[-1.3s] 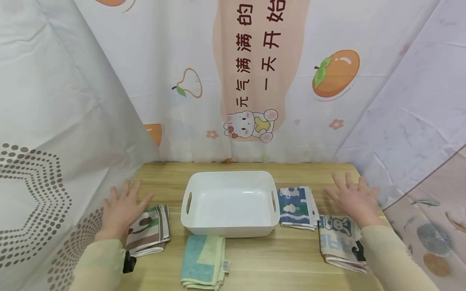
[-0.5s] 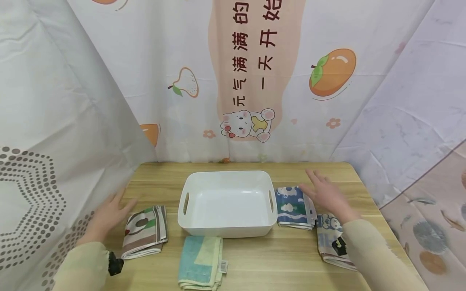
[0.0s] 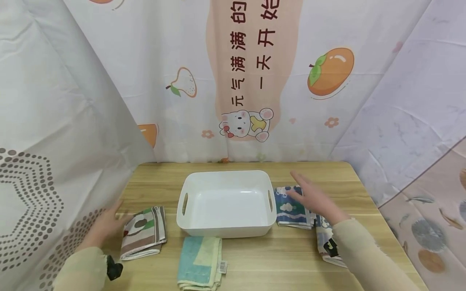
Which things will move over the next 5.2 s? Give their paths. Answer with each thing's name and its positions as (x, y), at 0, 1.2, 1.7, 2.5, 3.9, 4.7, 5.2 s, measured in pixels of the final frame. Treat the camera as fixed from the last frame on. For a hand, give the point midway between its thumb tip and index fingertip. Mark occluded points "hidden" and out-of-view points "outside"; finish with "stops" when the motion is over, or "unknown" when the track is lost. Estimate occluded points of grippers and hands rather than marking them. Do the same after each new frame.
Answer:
brown, green and white folded towel: (144, 232) (144, 232) (144, 232) (145, 233) (144, 230) (143, 223) (144, 214)
left hand: (122, 207) (124, 230) (127, 235) (129, 240) (126, 230) (129, 219) (129, 211)
right hand: (289, 183) (273, 195) stops

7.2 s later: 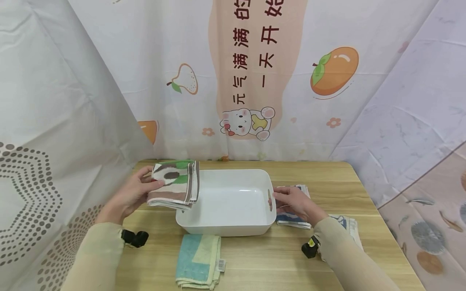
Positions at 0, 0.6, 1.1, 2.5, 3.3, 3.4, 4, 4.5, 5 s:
brown, green and white folded towel: (174, 184) (186, 184) (195, 186) (224, 185) (224, 188) (224, 188) (222, 188) (223, 191) (224, 193)
left hand: (158, 179) (170, 180) (180, 181) (210, 177) (210, 175) (210, 174) (211, 173) (212, 178) (212, 180)
right hand: (271, 194) (271, 195) (271, 193) (245, 174) (238, 173) (237, 172) (234, 170) (232, 174) (233, 179)

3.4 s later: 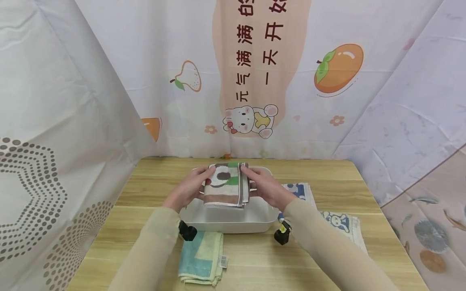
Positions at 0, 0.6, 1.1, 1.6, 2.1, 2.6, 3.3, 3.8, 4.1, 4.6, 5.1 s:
brown, green and white folded towel: (226, 185) (225, 186) (225, 188) (227, 191) (227, 193) (227, 196) (228, 199) stops
left hand: (213, 171) (214, 170) (215, 176) (215, 178) (215, 180) (214, 184) (214, 187) (215, 187) (215, 189) (211, 185) (209, 176)
right hand: (240, 170) (236, 168) (235, 172) (236, 176) (237, 178) (237, 181) (238, 187) (238, 186) stops

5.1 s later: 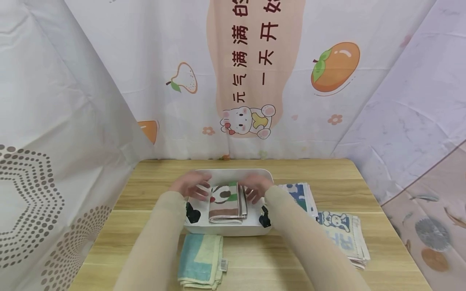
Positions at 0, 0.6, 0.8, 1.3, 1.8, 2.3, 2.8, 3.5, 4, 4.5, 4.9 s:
left hand: (207, 178) (196, 171) (189, 171) (179, 178) (178, 185) (170, 197) (164, 211) (172, 231) (177, 236) (181, 238) (184, 240)
right hand: (239, 185) (245, 181) (250, 180) (261, 178) (269, 177) (275, 182) (273, 190) stops

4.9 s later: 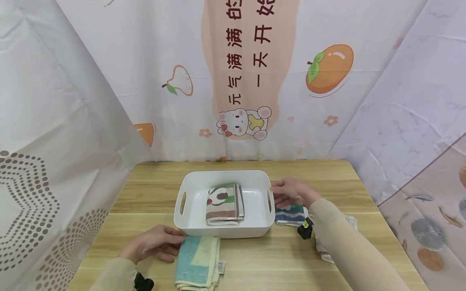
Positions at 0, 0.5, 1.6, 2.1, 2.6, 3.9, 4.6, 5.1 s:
left hand: (180, 242) (184, 247) (184, 252) (183, 251) (185, 248) (182, 253) (179, 248) (176, 245)

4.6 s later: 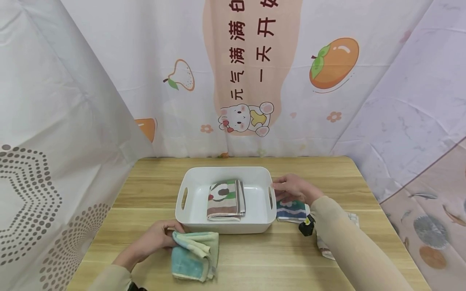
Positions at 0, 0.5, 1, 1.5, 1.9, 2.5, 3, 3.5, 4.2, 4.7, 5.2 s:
turquoise and pale yellow folded towel: (195, 255) (192, 254) (194, 242) (199, 234) (202, 227) (206, 217) (209, 210) (212, 205) (217, 203) stops
left hand: (180, 243) (177, 241) (176, 230) (181, 222) (185, 215) (188, 208) (191, 201) (193, 196) (199, 194) (203, 193) (204, 191)
right hand: (270, 187) (270, 187) (269, 187) (270, 187) (270, 186) (270, 185) (270, 174) (258, 174) (240, 181) (237, 183) (234, 187)

